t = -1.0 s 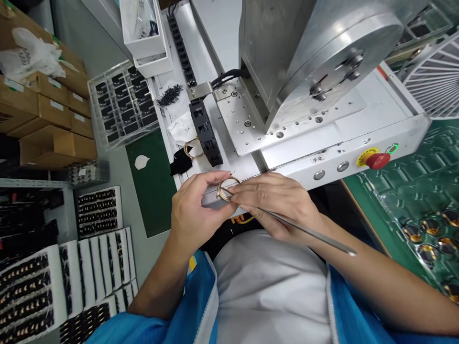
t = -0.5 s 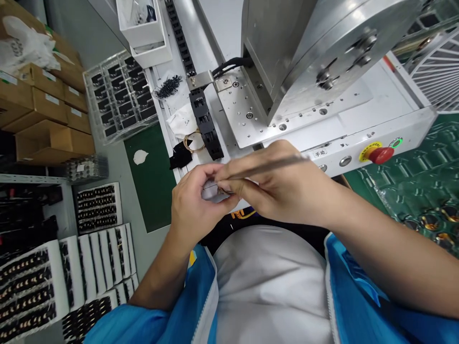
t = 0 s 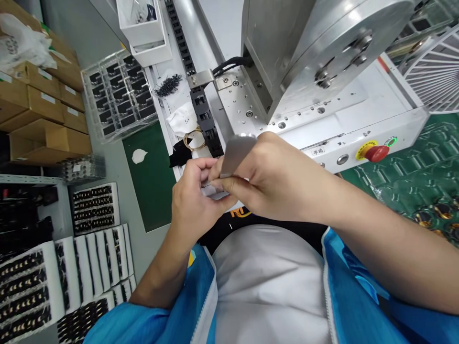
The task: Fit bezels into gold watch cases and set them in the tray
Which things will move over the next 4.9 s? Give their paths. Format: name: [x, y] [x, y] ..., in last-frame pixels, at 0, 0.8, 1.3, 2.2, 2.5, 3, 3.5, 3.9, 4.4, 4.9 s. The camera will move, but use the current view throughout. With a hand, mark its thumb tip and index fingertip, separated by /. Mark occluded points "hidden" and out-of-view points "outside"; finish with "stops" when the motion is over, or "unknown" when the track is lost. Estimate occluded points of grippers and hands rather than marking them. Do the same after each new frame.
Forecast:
long metal tweezers: [234, 156] [292, 210] [296, 219] [304, 227] [293, 237] [290, 238] [293, 233] [297, 230] [290, 224] [286, 236]
gold watch case: [215, 187] [231, 181] stops
left hand: [232, 189]/[217, 168] [243, 190]/[218, 165] [239, 193]/[233, 165] stops
right hand: [219, 171]/[229, 188] [247, 197]/[232, 197] [248, 204]/[233, 201] [248, 207]/[235, 205] [247, 209]/[231, 203] [246, 208]/[232, 200] [248, 209]/[233, 204] [247, 208]/[232, 205] [249, 204]/[234, 199] [248, 209]/[231, 203]

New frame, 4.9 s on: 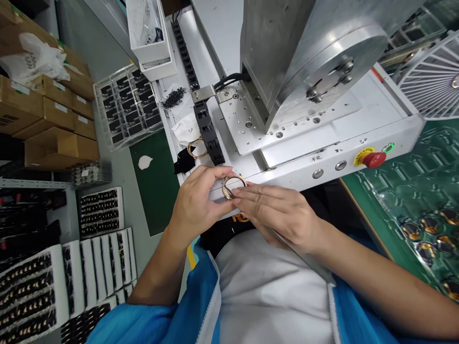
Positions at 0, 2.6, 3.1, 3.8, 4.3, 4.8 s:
long metal tweezers: [285, 242] hidden [359, 235] [340, 210] [310, 211] [307, 197]
left hand: [240, 196]/[234, 174] [269, 218]/[239, 186] [284, 244]/[278, 241] [242, 195]/[236, 196] [247, 199]/[233, 199] [232, 196]/[232, 199]

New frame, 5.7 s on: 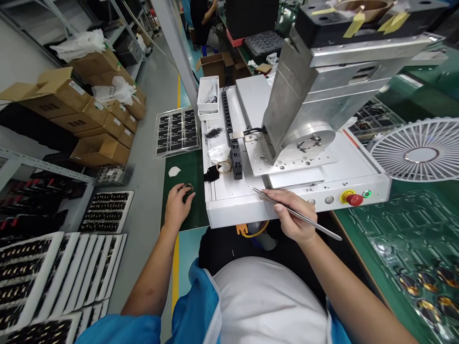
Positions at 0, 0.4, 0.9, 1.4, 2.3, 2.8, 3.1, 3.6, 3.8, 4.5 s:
long metal tweezers: [298, 214] [297, 213] [300, 212] [297, 208] [278, 212] [275, 216] [277, 207] [276, 203] [277, 204] [251, 190]
gold watch case: [224, 166] [225, 166] [237, 195] [238, 195] [239, 198] [239, 199] [238, 199] [238, 199] [238, 200] [234, 203]
left hand: [192, 190]/[192, 189] [224, 171]/[225, 172] [236, 205]/[237, 206] [245, 202]/[237, 189] [244, 207]/[237, 191] [245, 207]/[237, 192] [246, 206]/[237, 192] [243, 208]/[237, 192] [243, 209]/[238, 193] [240, 207]/[236, 196]
right hand: [275, 205]/[269, 196] [274, 205]/[269, 197] [276, 205]/[272, 194] [269, 202]/[267, 190] [250, 209]/[244, 209] [248, 207]/[241, 210] [245, 204]/[241, 209] [246, 205]/[243, 211] [245, 206]/[242, 212] [237, 198]/[239, 208]

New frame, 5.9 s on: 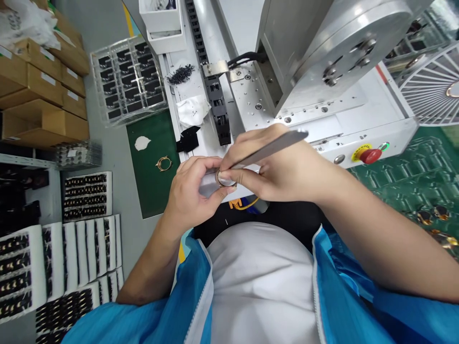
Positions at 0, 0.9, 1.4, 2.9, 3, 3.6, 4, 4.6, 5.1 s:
long metal tweezers: [263, 153] [271, 173] [276, 173] [284, 192] [286, 188] [280, 212] [282, 214] [286, 211] [282, 205]
left hand: [233, 186]/[224, 170] [232, 186]/[225, 166] [233, 186]/[225, 166] [242, 189]/[230, 163] [241, 192]/[234, 163] [236, 181]/[233, 161] stops
right hand: [224, 172]/[227, 181] [227, 180]/[225, 184] [232, 180]/[227, 186] [248, 187]/[241, 188] [249, 185]/[242, 187] [243, 192]/[236, 195] stops

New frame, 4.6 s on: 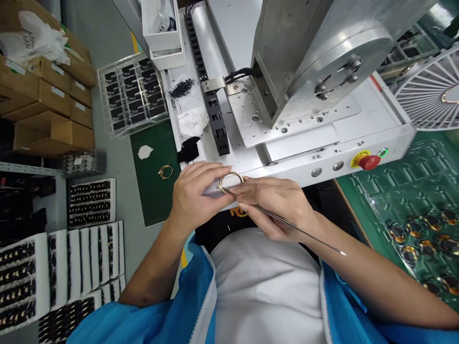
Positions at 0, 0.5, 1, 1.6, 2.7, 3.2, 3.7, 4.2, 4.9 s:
long metal tweezers: [284, 221] [280, 215] [279, 221] [281, 220] [274, 227] [249, 208] [259, 212] [274, 219] [283, 216]
right hand: [242, 204]/[235, 209] [243, 203]/[237, 207] [242, 205]/[235, 209] [240, 205]/[237, 210] [236, 205]/[235, 210] [227, 200]/[225, 196] [233, 198]/[231, 196] [245, 202]/[239, 206] [243, 202]/[242, 209]

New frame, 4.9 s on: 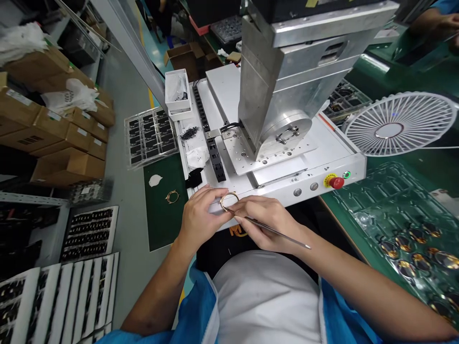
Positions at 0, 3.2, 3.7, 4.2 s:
long metal tweezers: [269, 228] hidden [257, 240] [265, 233]
right hand: [238, 218]/[237, 224] [222, 213]/[231, 215] [237, 219]/[232, 221] [238, 214]/[233, 217]

